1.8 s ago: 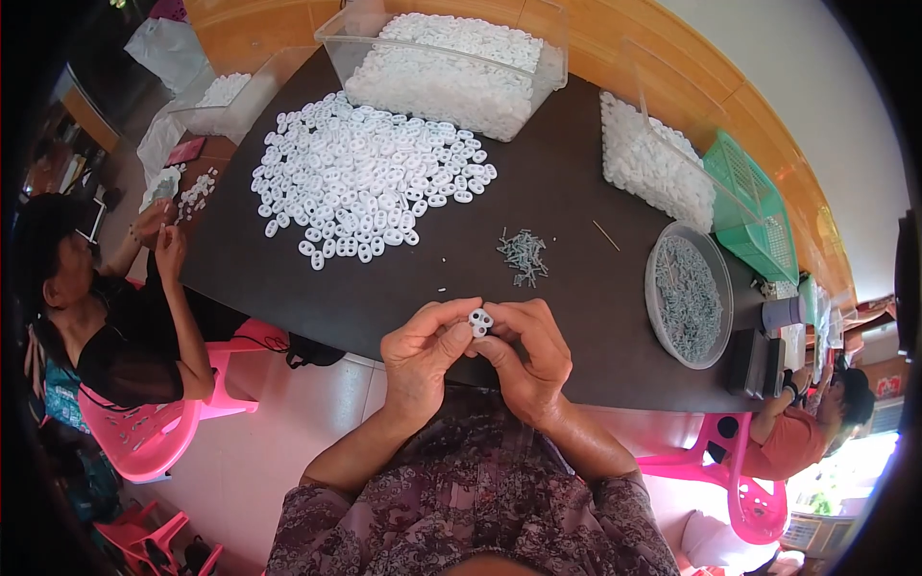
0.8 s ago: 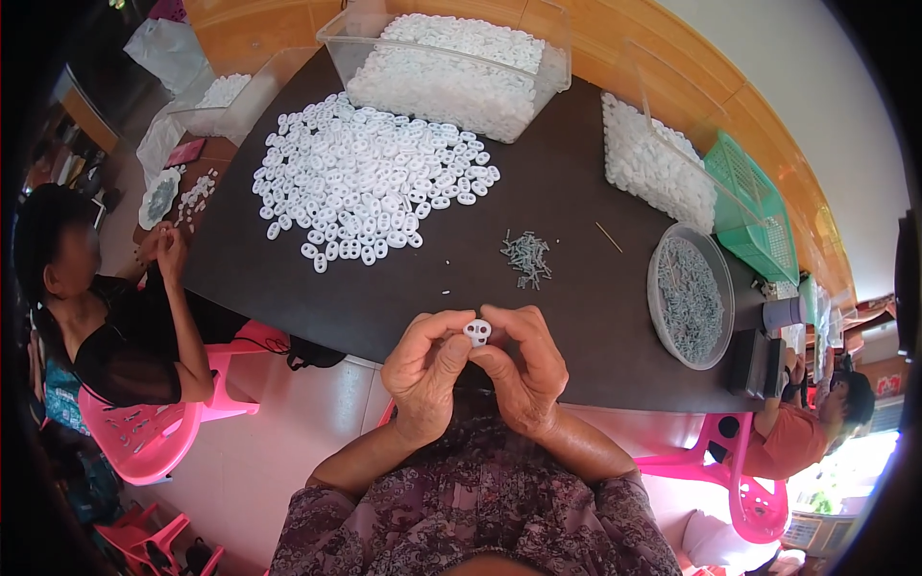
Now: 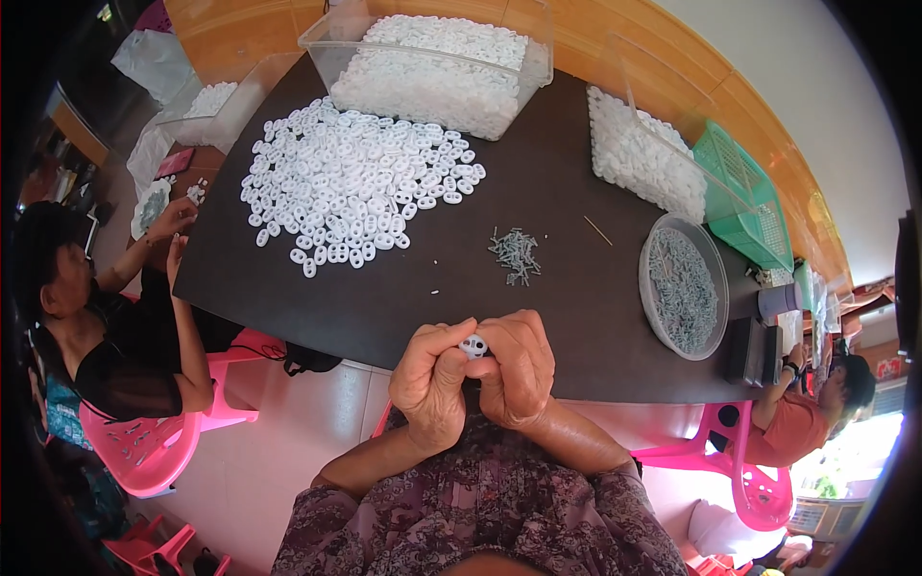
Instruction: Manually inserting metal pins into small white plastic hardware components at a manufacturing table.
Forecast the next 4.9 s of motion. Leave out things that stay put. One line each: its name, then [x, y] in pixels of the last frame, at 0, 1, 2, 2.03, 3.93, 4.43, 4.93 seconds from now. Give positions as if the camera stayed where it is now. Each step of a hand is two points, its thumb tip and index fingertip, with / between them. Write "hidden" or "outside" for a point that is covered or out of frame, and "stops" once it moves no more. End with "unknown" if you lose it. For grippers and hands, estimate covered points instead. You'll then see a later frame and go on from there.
white plastic component: [474, 346] [607, 235] hidden hidden hidden hidden hidden
handful of white plastic pieces: hidden hidden hidden hidden [434, 76] [450, 50] [489, 33]
left hand: [462, 357]/[468, 325] [450, 318]/[448, 288] [471, 200]/[476, 180] [468, 202]/[472, 181] [441, 35]/[446, 60] [459, 7]/[455, 22] outside/[490, 1]
right hand: [460, 353]/[479, 328] [620, 243]/[622, 239] [587, 179]/[588, 169] [587, 180]/[589, 169] [439, 27]/[437, 57] [436, 30]/[446, 20] [480, 18]/[487, 6]

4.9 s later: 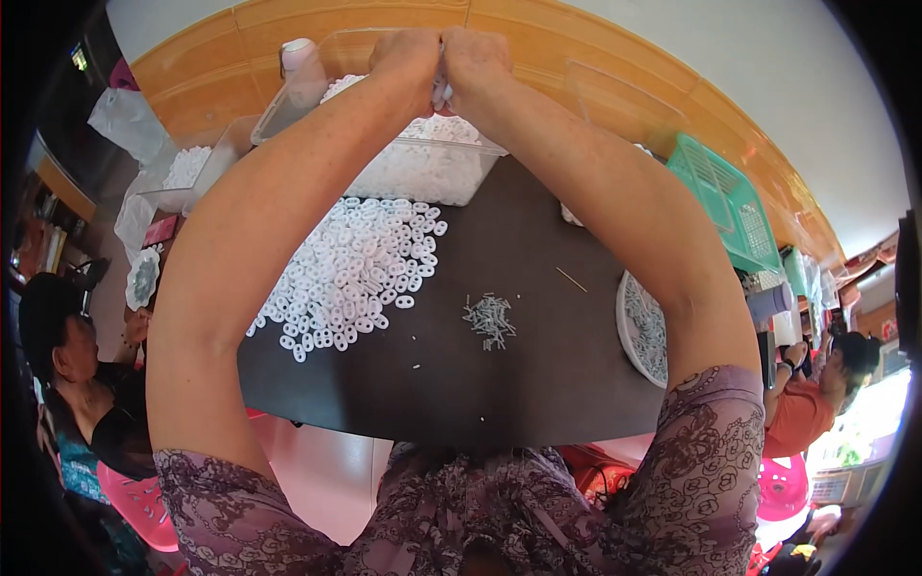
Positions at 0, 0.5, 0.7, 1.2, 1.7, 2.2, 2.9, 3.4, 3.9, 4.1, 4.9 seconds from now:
handful of white plastic pieces: [441, 92] [589, 162] [608, 229] [603, 278] [595, 327] [587, 342] [580, 337] [566, 334] [555, 322] [551, 323] [561, 308]
white oval plastic piece: hidden hidden hidden hidden [611, 449] [611, 449] [611, 449] [578, 400] hidden hidden hidden
left hand: [442, 39]/[438, 55] [564, 104]/[557, 99] [579, 194]/[578, 167] [569, 250]/[563, 256] [581, 273]/[576, 268] [577, 278]/[574, 271] [563, 282]/[565, 265] [572, 421]/[573, 414] [567, 420]/[570, 415] [553, 413]/[559, 405] [482, 399]/[491, 388]
right hand: [429, 78]/[436, 61] [566, 126]/[567, 113] [592, 163]/[590, 170] [585, 252]/[575, 255] [595, 271]/[587, 263] [586, 272]/[580, 267] [588, 268]/[577, 256] [577, 281]/[567, 269] [563, 308]/[545, 279] [561, 293]/[542, 262] [521, 212]/[505, 196]

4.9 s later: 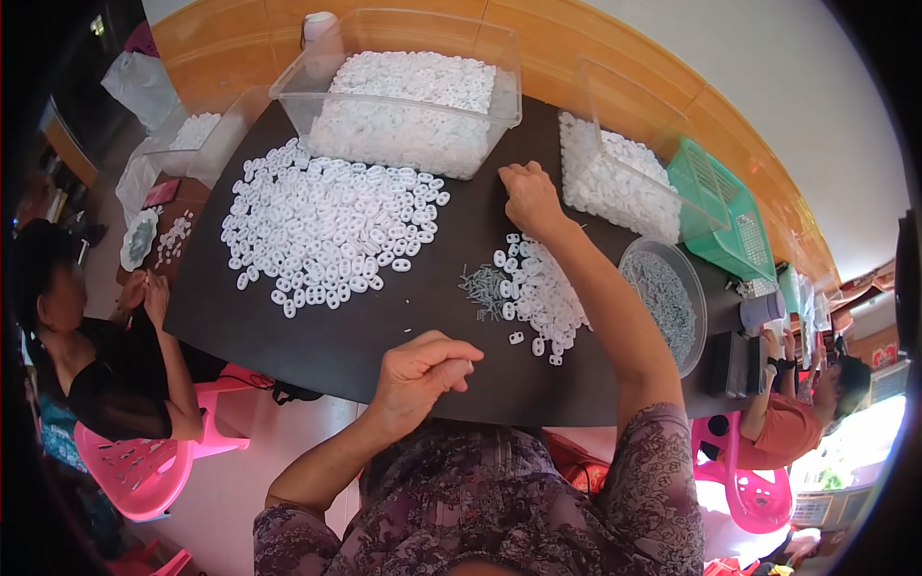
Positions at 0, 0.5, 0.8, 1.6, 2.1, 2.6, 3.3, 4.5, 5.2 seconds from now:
white oval plastic piece: hidden [449, 340] [467, 349] [445, 341] [421, 334] [426, 335] [481, 345] [505, 354] [496, 350]
left hand: [470, 368]/[479, 358] [450, 343]/[445, 320] [458, 345]/[449, 317] [445, 341]/[444, 333] [431, 332]/[435, 328] [429, 328]/[433, 326] [468, 339]/[474, 332] [490, 349]/[493, 344] [486, 350]/[489, 341]
right hand: [519, 194]/[505, 178] [481, 335]/[477, 322] [477, 351]/[476, 340] [490, 269]/[486, 261] [470, 260]/[467, 261] [464, 261]/[468, 260] [490, 347]/[490, 335] [499, 355]/[501, 342] [497, 349]/[499, 347]

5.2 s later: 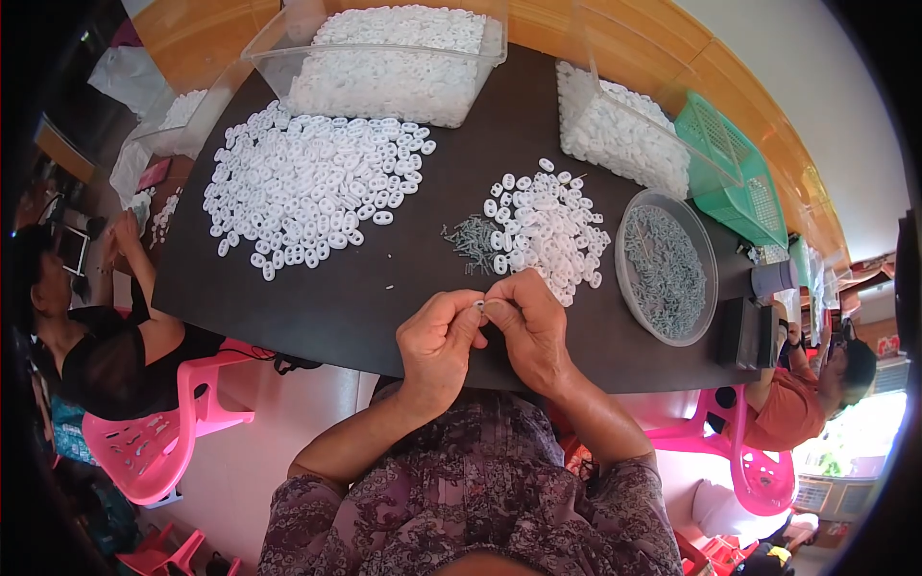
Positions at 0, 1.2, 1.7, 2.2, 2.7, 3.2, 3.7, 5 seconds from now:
white oval plastic piece: [478, 304] [470, 304] [470, 304] [484, 308] [480, 307] [478, 308] [483, 309] [528, 315]
white oval plastic piece: hidden [524, 302] [516, 311] [506, 318] [508, 305] [497, 305] [492, 308] [531, 320]
left hand: [478, 307]/[482, 297] [466, 306]/[471, 294] [467, 306]/[472, 294] [480, 311]/[484, 296] [476, 313]/[478, 295] [474, 314]/[477, 300] [480, 316]/[484, 299] [520, 323]/[523, 298]
right hand: [490, 306]/[493, 304] [526, 319]/[533, 305] [523, 323]/[526, 310] [505, 328]/[507, 314] [515, 311]/[512, 290] [505, 311]/[504, 291] [503, 312]/[505, 298] [523, 336]/[540, 304]

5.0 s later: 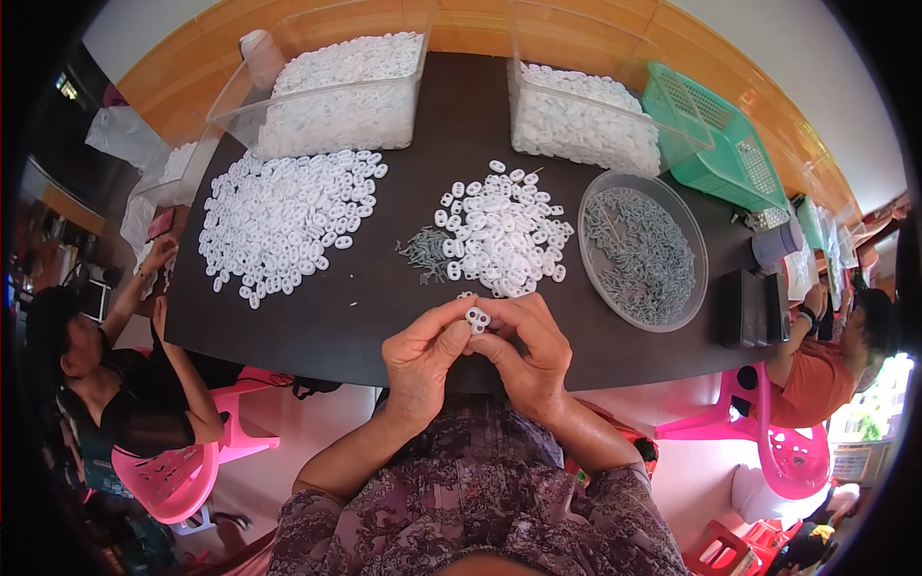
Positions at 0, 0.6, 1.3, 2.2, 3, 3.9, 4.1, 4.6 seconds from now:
white oval plastic piece: [475, 317] [523, 314] [478, 313] [446, 330] [438, 333] [611, 100] hidden hidden
white oval plastic piece: [480, 321] [527, 318] [480, 316] [447, 331] [439, 333] [611, 100] hidden hidden
left hand: [466, 325]/[472, 301] [518, 324]/[517, 293] [472, 321]/[472, 296] [440, 337]/[439, 308] [429, 340]/[434, 318] [410, 306]/[408, 290] [416, 302]/[417, 285] [471, 311]/[467, 313]
right hand: [476, 338]/[483, 304] [520, 332]/[537, 296] [473, 330]/[487, 297] [442, 345]/[454, 314] [436, 341]/[445, 318] [617, 107]/[623, 96] [626, 99]/[623, 86] [505, 262]/[498, 251]

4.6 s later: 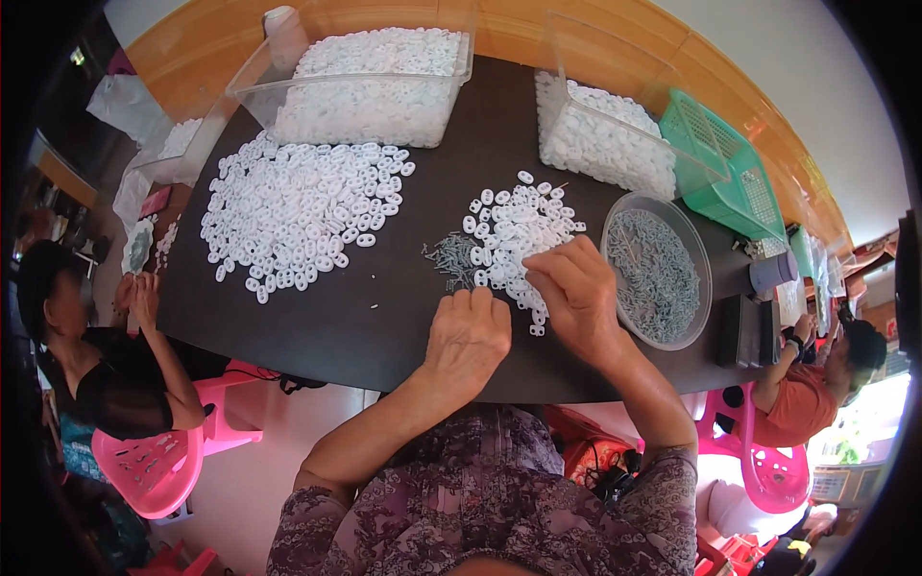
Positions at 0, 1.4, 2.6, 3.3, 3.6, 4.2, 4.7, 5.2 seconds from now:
white oval plastic piece: hidden [418, 307] [425, 316] [456, 331] [458, 332] [453, 330] stops
small metal pin: hidden [465, 305] [469, 321] [468, 336] [469, 336] [463, 332] hidden hidden
left hand: [492, 321]/[490, 323] [422, 309]/[423, 296] [427, 315]/[431, 310] [458, 333]/[463, 329] [462, 335]/[463, 333] [456, 334]/[458, 328] [457, 337]/[461, 328] [450, 331]/[455, 323]
right hand: [536, 276]/[533, 265] [482, 309]/[478, 301] [482, 325]/[483, 323] [480, 340]/[482, 329] [477, 341]/[480, 328] [471, 342]/[472, 328] [470, 339]/[475, 334] [475, 330]/[475, 322]

